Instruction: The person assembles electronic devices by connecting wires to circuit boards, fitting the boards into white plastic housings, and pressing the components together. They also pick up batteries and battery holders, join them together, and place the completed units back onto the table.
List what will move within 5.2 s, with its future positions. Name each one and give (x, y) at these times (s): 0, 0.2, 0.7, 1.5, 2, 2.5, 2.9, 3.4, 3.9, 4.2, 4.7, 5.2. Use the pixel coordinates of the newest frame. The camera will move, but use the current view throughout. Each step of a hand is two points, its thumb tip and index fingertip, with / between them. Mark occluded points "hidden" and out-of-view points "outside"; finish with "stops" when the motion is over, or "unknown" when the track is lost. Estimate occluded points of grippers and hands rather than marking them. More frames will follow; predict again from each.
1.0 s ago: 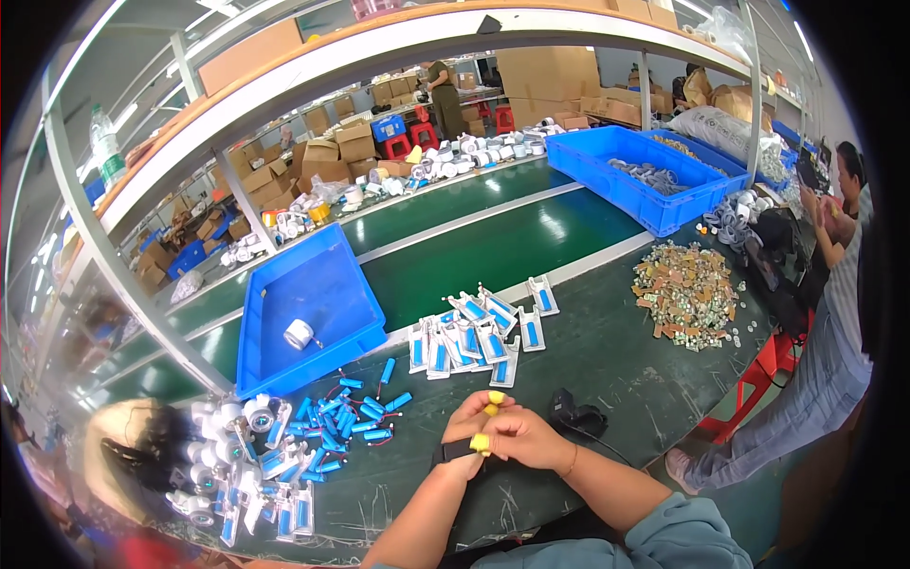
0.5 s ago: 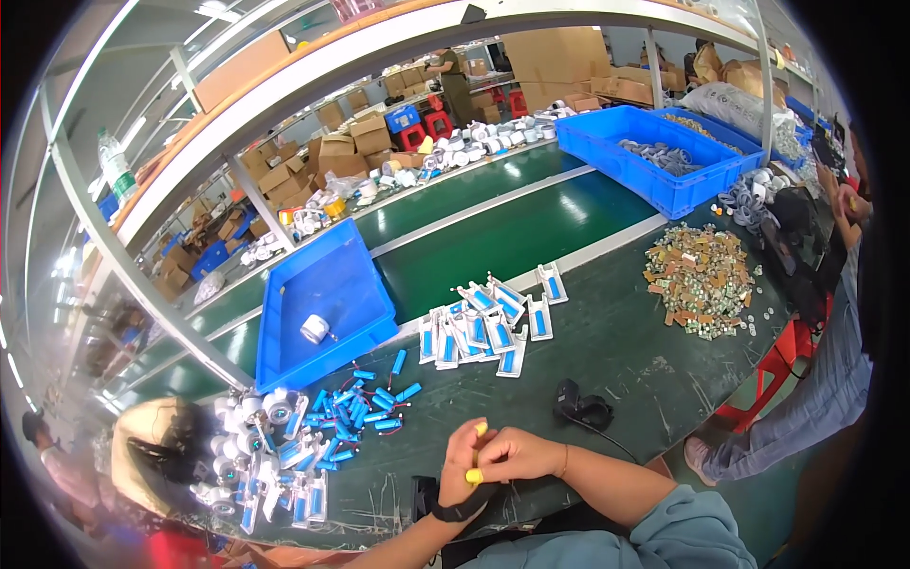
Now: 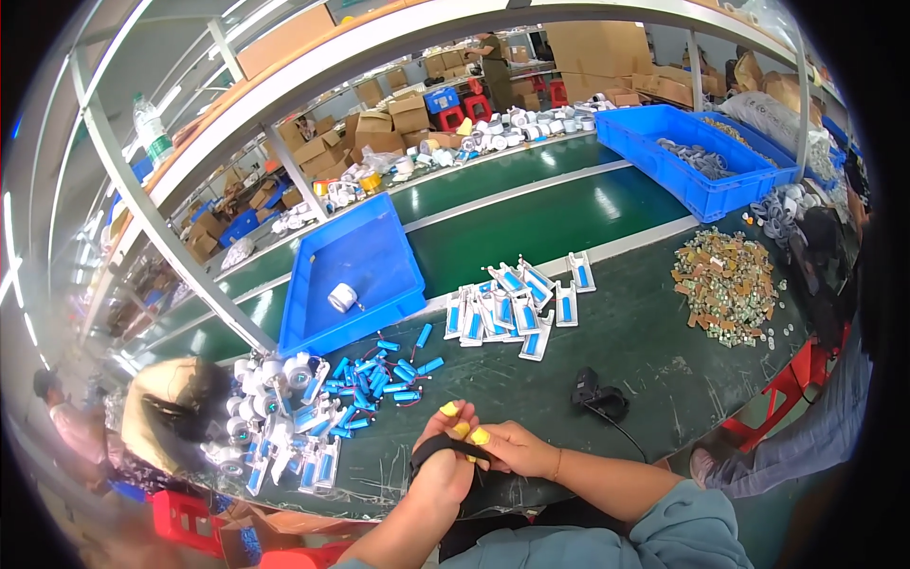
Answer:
black device with strap and cable: (434, 450) (444, 440) (446, 443) (413, 480) (406, 472) (412, 487) (417, 440) stops
left hand: (460, 423)/(460, 405) (468, 415)/(472, 398) (484, 394)/(485, 380) (482, 457)/(476, 434) (468, 459)/(464, 432) (470, 475)/(474, 458) (455, 473)/(455, 453) (435, 499)/(446, 485) outside outside/(484, 567) outside/(500, 557) outside/(498, 554)
right hand: (473, 439)/(467, 458) (479, 436)/(477, 436) (493, 413)/(490, 409) (453, 483)/(439, 464) (441, 483)/(445, 460) (458, 472)/(456, 457) (478, 452)/(474, 438) outside/(550, 547) outside (518, 568)/(519, 554) outside/(524, 559) (528, 567)/(530, 550)

